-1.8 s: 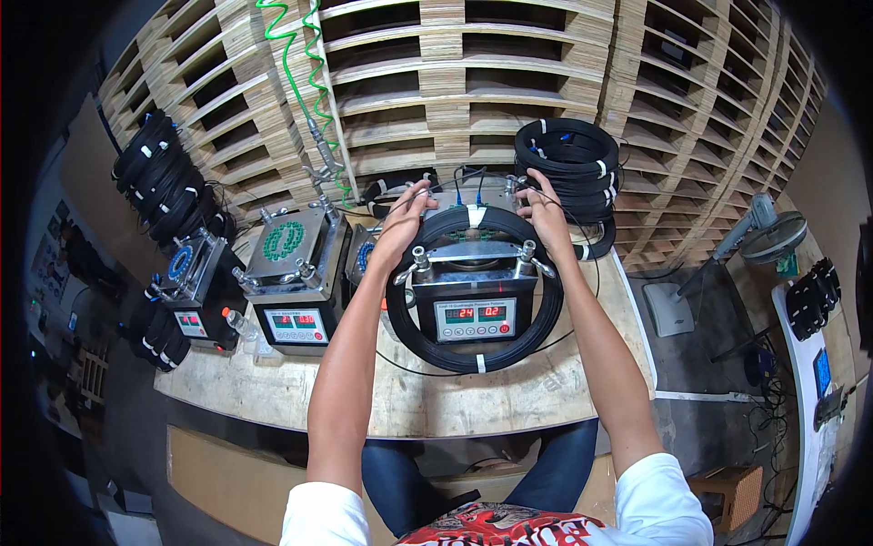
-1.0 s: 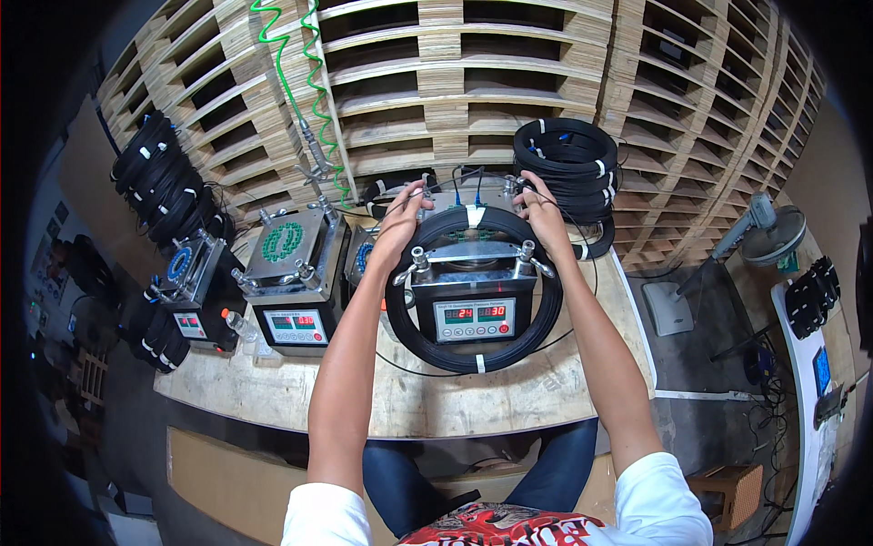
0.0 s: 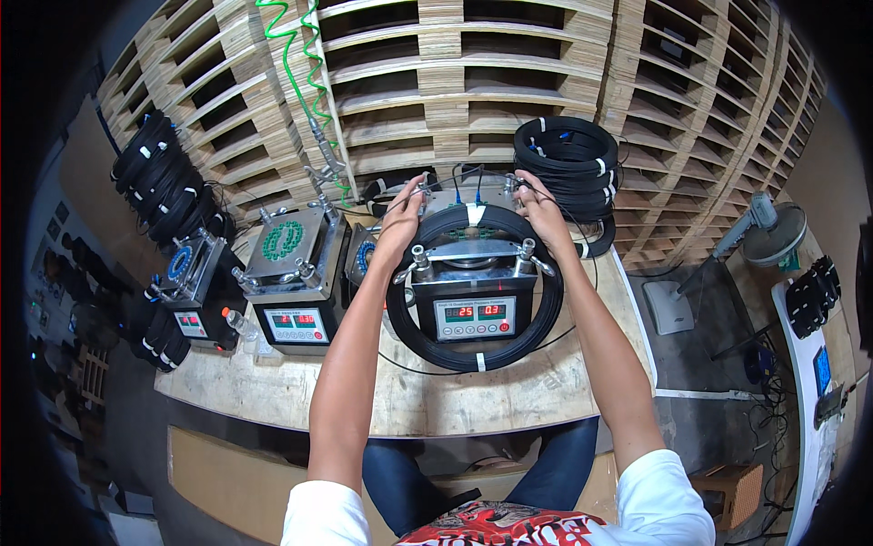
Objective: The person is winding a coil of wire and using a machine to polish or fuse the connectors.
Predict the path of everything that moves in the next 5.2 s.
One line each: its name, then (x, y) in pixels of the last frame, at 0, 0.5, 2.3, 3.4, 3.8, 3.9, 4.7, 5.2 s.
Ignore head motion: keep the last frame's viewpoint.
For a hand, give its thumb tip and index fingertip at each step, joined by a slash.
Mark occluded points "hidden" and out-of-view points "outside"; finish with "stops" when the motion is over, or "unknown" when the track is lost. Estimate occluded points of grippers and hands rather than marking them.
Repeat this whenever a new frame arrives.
left hand: (420, 192)/(422, 177) (424, 191)/(425, 180) (421, 201)/(418, 190) (409, 179)/(417, 179) (412, 169)/(436, 184) (416, 166)/(448, 187) (413, 262)/(408, 250) (413, 269)/(406, 258)
right hand: (520, 191)/(514, 174) (529, 196)/(522, 179) (499, 183)/(494, 171) (522, 199)/(514, 200) (520, 201)/(513, 202) (521, 200)/(514, 202) (522, 195)/(519, 192) (525, 197)/(521, 198)

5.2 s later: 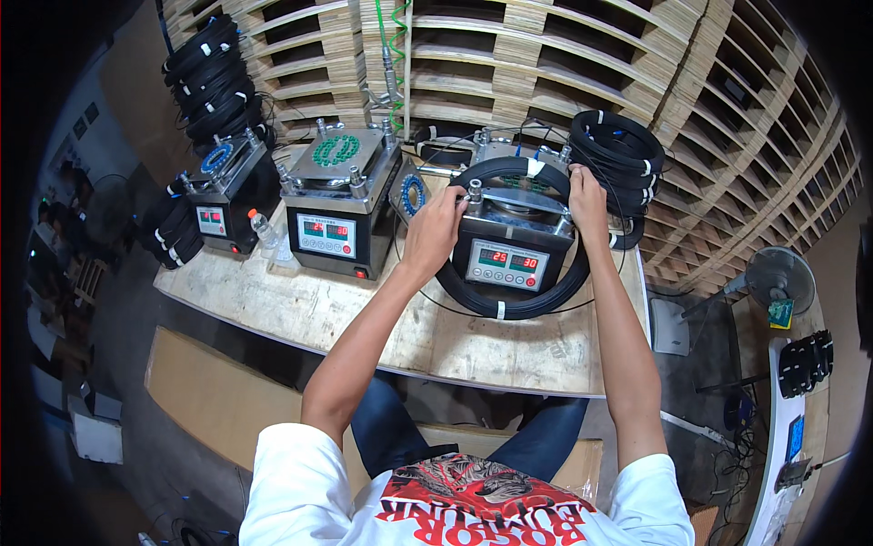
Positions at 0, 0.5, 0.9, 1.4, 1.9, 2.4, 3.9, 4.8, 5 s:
left hand: (466, 201)/(460, 190) (481, 205)/(468, 209) (466, 180)/(460, 169) (461, 178)/(459, 172) (463, 178)/(459, 172) (459, 181)/(457, 173) (517, 159)/(511, 150) (428, 167)/(433, 152) (417, 186)/(414, 182)
right hand: (579, 169)/(573, 170) (580, 169)/(574, 171) (586, 208)/(592, 195) (572, 232)/(589, 218) (558, 235)/(563, 231) (565, 142)/(561, 134) (544, 159)/(547, 159) (616, 202)/(600, 177) (606, 202)/(600, 197)

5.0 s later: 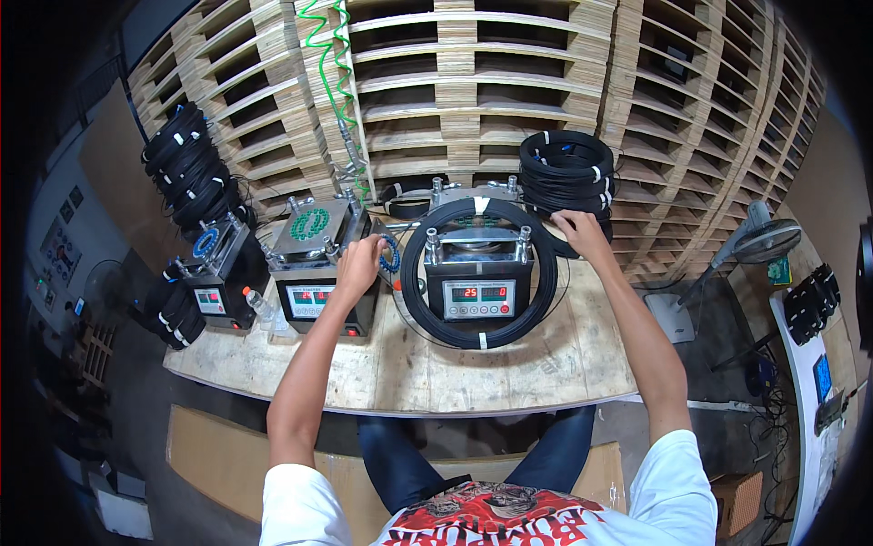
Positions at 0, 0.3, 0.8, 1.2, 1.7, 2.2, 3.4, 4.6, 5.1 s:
black coiled cable with blue connectors: (479, 272) (479, 272) (479, 271) (481, 259) (482, 334) (474, 406) stops
square metal polishing fixture with green sockets: (477, 217) (477, 217) (477, 217) (477, 217) (477, 217) (477, 217) (480, 212) (440, 168) (436, 168)
left hand: (385, 243)/(384, 240) (382, 269)/(380, 274) (405, 277)/(391, 274) (412, 265)/(407, 266) (401, 352)/(392, 342) (409, 398)/(401, 380) (445, 214)/(437, 207) (431, 205)/(428, 203) (406, 206)/(412, 197)
right hand: (561, 217)/(556, 214) (568, 249)/(560, 236) (551, 255)/(552, 247) (550, 248)/(552, 239) (565, 323)/(568, 308) (530, 384)/(545, 386) (515, 207)/(518, 218) (496, 163)/(493, 162) (518, 204)/(514, 199)

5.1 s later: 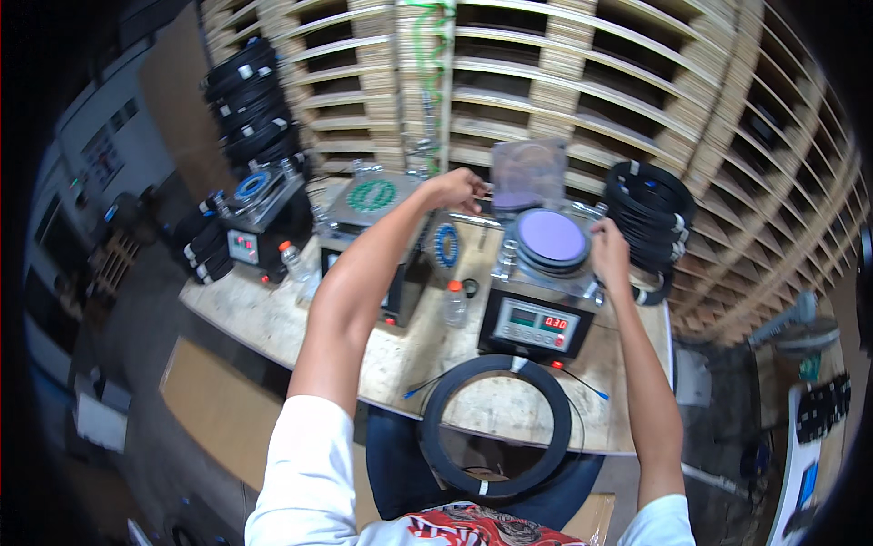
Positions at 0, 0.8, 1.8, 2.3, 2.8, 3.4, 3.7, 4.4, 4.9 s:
metal air gun on green hose: (427, 131) (428, 112) (597, 220) (611, 214) (583, 216) (573, 201) (583, 203) (636, 221) (652, 225)
left hand: (467, 202)/(475, 193) (438, 79)/(444, 76) (486, 170)/(496, 165) (487, 182)/(499, 179) (483, 183)/(477, 176) (486, 200)/(488, 197) (494, 207)/(491, 199) (521, 253)/(556, 229) (522, 256)/(548, 255)
right hand: (589, 233)/(585, 226) (591, 236)/(588, 218) (570, 229)/(564, 213) (582, 225)/(582, 208) (555, 224)/(555, 204) (545, 198)/(549, 182) (559, 203)/(564, 191) (612, 227)/(613, 213) (624, 231)/(623, 213)

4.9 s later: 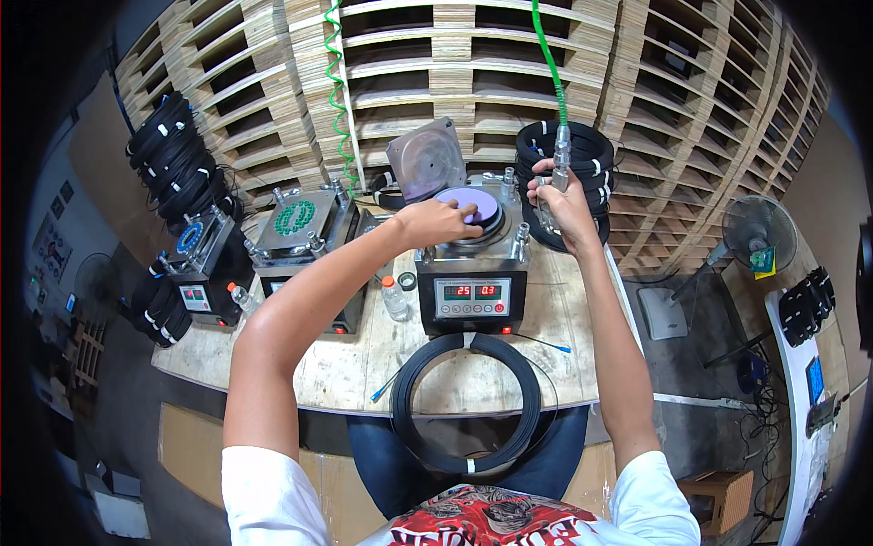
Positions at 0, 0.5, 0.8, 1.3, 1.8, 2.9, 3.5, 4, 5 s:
metal air gun on green hose: (559, 172) (517, 179) (502, 192) (541, 177) (561, 170) (313, 124) (319, 154) (327, 155) (327, 155)
round purple polishing pad: (467, 207) (454, 177) (449, 171) (456, 206) (468, 212) stops
clear plastic bottle with orange cap: (394, 299) (394, 299) (394, 299) (394, 299) (394, 299) (394, 299) (394, 299) (401, 295) (489, 174)
left hand: (452, 235)/(476, 227) (441, 203)/(449, 175) (437, 195)/(440, 170) (448, 222)/(463, 205) (464, 230)/(476, 222) (334, 89)/(333, 95) (337, 126)/(339, 125) (387, 305)/(375, 284) (496, 185)/(489, 176)
right hand: (540, 187)/(535, 170) (500, 194)/(500, 180) (482, 203)/(483, 191) (525, 176)/(530, 159) (554, 154)/(537, 160) (528, 209)/(512, 174) (532, 217)/(515, 165) (516, 213)/(502, 164) (479, 200)/(491, 159)

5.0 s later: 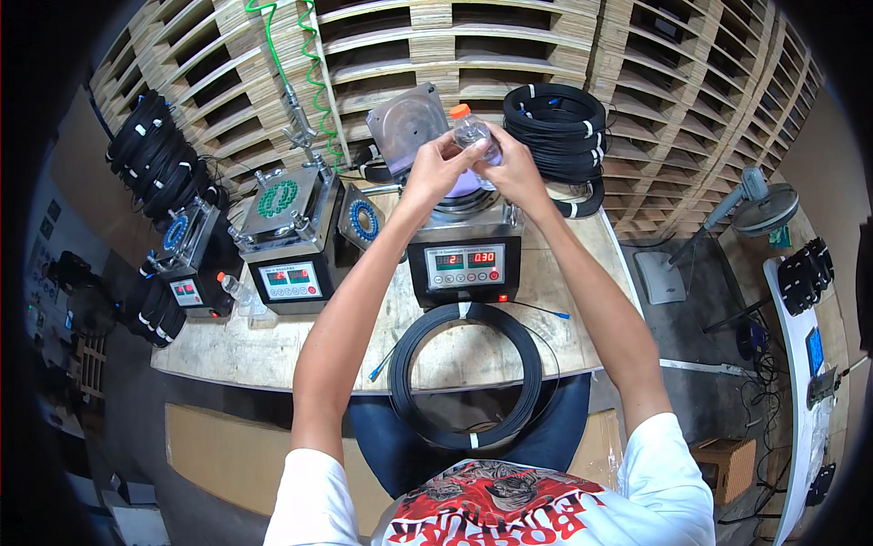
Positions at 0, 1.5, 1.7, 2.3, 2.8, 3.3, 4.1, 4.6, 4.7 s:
square metal polishing fixture with green sockets: (408, 127) (408, 127) (408, 127) (408, 127) (408, 127) (408, 127) (428, 128) (463, 144) (455, 145)
clear plastic bottle with orange cap: (473, 135) (452, 172) (447, 167) (410, 126) (365, 260) (376, 284) stops
left hand: (482, 148)/(475, 139) (400, 172)/(392, 148) (399, 169)/(390, 148) (419, 121)/(405, 115) (385, 253)/(363, 240) (394, 280)/(373, 263) (409, 160)/(409, 148) (444, 179)/(421, 128) (431, 162)/(407, 138)
right hand: (466, 164)/(476, 121) (471, 162)/(452, 160) (469, 175)/(457, 152) (483, 142)/(481, 127) (509, 148)/(501, 142) (510, 155)/(498, 150) (496, 150)/(494, 143) (497, 137)/(492, 133) (494, 138)/(489, 134)

